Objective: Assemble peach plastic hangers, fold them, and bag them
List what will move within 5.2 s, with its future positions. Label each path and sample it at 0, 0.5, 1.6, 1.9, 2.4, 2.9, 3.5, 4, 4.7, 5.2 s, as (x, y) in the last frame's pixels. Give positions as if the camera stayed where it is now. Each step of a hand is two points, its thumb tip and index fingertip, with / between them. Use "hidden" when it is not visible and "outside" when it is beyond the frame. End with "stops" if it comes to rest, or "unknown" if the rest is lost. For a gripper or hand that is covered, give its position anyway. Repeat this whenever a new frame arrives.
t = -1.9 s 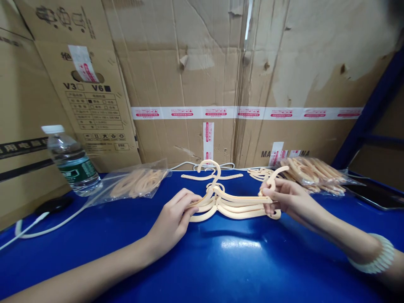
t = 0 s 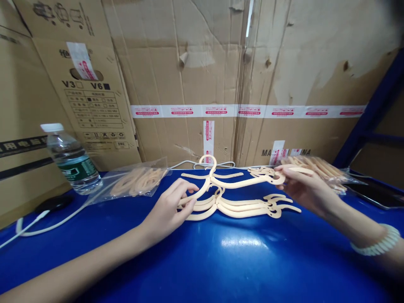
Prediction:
peach plastic hanger: (210, 179) (216, 213) (217, 205) stops
peach hanger end piece: (282, 173) (283, 210) stops
left hand: (193, 197)/(198, 194) (189, 221)/(191, 227) (196, 214)/(191, 218) (194, 215)/(192, 220) (187, 207)/(193, 214) (187, 204)/(190, 213) (184, 203)/(190, 211) (186, 199)/(190, 203) (185, 201)/(185, 209) (184, 200)/(184, 211)
right hand: (284, 170)/(277, 170) (283, 214)/(285, 211) (272, 203)/(277, 204) (269, 193)/(272, 198) (271, 181)/(273, 190) (275, 180)/(287, 192) (273, 183)/(285, 194) (271, 184)/(284, 195) (269, 185)/(283, 197) (268, 187)/(280, 198)

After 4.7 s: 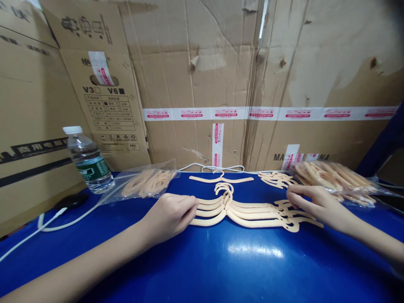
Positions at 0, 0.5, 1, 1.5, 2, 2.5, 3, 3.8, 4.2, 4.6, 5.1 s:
peach plastic hanger: (222, 178) (222, 178) (222, 178) (222, 180) (222, 179) (222, 179) (226, 169) (224, 201) (225, 203) (225, 203) (221, 191)
peach hanger end piece: hidden hidden hidden hidden (275, 174) (274, 175) (297, 169) (288, 190) (281, 194) (284, 192) (293, 186)
left hand: (195, 206)/(194, 214) (194, 205)/(193, 216) (188, 190)/(191, 196) (203, 181)/(200, 187) (210, 181)/(206, 177) (213, 184)/(212, 180) (212, 175)/(210, 175) (211, 209)/(214, 208) (209, 210)/(213, 209) (208, 209)/(213, 208) (209, 207)/(211, 204)
right hand: (285, 193)/(301, 207) (283, 195)/(297, 208) (294, 180)/(291, 183) (290, 185)/(295, 192) (286, 181)/(292, 186) (283, 181)/(285, 190) (288, 185)/(290, 186) (279, 203)/(280, 209) (275, 210)/(278, 211) (271, 208)/(276, 210) (277, 198)/(276, 199)

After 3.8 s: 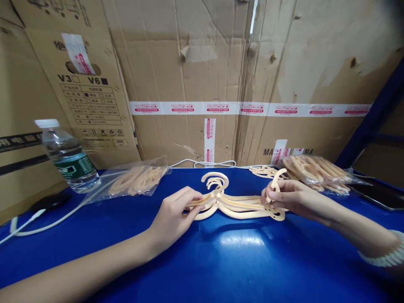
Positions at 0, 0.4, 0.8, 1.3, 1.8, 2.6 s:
peach plastic hanger: (215, 195) (216, 197) (216, 197) (212, 185) (217, 194) (220, 205)
peach hanger end piece: (275, 182) (269, 186) (271, 184) (279, 178) (284, 197) (285, 210)
left hand: (202, 204)/(205, 203) (201, 205)/(205, 203) (200, 203)/(204, 202) (200, 202)/(202, 198) (199, 207)/(202, 208) (199, 215)/(201, 221)
right hand: (267, 195)/(268, 200) (263, 202)/(266, 203) (259, 200)/(265, 201) (265, 190)/(264, 191) (290, 189)/(291, 191) (288, 209)/(293, 210)

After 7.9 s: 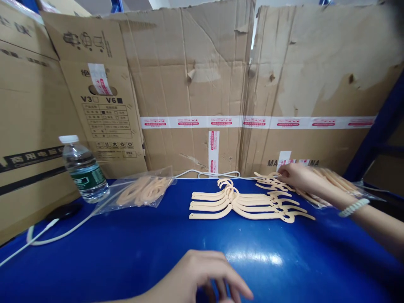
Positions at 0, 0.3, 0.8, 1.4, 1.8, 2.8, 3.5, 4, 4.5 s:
peach plastic hanger: (232, 207) (232, 207) (232, 207) (229, 200) (234, 202) (248, 208) (248, 218) (254, 218) (247, 216)
peach hanger end piece: (294, 215) (294, 215) (294, 215) (292, 210) (303, 218) hidden hidden hidden hidden
peach hanger end piece: (269, 177) (226, 208) (199, 217) (186, 206) (179, 203) (184, 207) (182, 209) (189, 211) (181, 212)
left hand: outside (228, 251)/(225, 221) (210, 216)/(209, 229) (206, 212)/(198, 219) (197, 207)/(192, 210) (199, 213)/(192, 219) (200, 219)/(189, 222) (202, 222)/(194, 223) (199, 221)/(188, 224)
right hand: (279, 176)/(279, 179) (236, 219)/(235, 224) (239, 241)/(227, 211) (252, 216)/(243, 206) (260, 214)/(261, 220) (272, 217)/(265, 214) (272, 224)/(267, 221) (277, 222)/(268, 218) (273, 225)/(264, 222)

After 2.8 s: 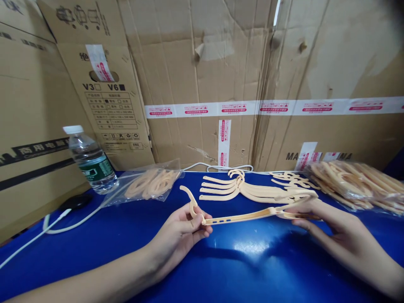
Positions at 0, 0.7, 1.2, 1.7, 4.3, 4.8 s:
peach plastic hanger: (271, 211) (272, 224) (280, 224) (269, 221) (245, 210) (245, 210)
peach hanger end piece: (193, 202) (190, 205) (197, 207) (189, 207) (180, 230) (180, 230)
left hand: (209, 212)/(202, 217) (211, 219)/(198, 221) (213, 224)/(203, 223) (209, 222)/(197, 224) unknown
right hand: (297, 221)/(288, 216) (299, 230)/(293, 226) (304, 227)/(293, 223) (300, 231)/(288, 226) (283, 234)/(262, 227) (282, 233)/(262, 226)

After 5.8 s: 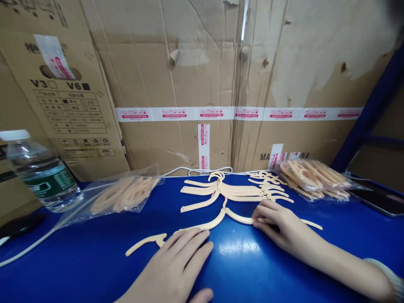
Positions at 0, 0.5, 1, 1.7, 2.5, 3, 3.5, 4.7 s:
peach plastic hanger: (219, 191) (219, 191) (219, 191) (219, 191) (219, 191) (219, 190) (237, 192) (253, 226)
peach hanger end piece: hidden hidden hidden (261, 174) (207, 242) (179, 218) (157, 216) (159, 228)
left hand: (210, 288)/(214, 249) (201, 267)/(199, 285) (199, 265)/(209, 286) (200, 282)/(217, 298) (215, 253)/(212, 256) (196, 223)/(188, 231) (178, 221)/(170, 226) (181, 245)/(170, 248)
right hand: (256, 219)/(255, 226) (281, 196)/(279, 196) (283, 179)/(280, 180) (262, 179)/(262, 174) (200, 273)/(212, 247) (244, 199)/(244, 200) (266, 212)/(262, 203) (273, 237)/(265, 226)

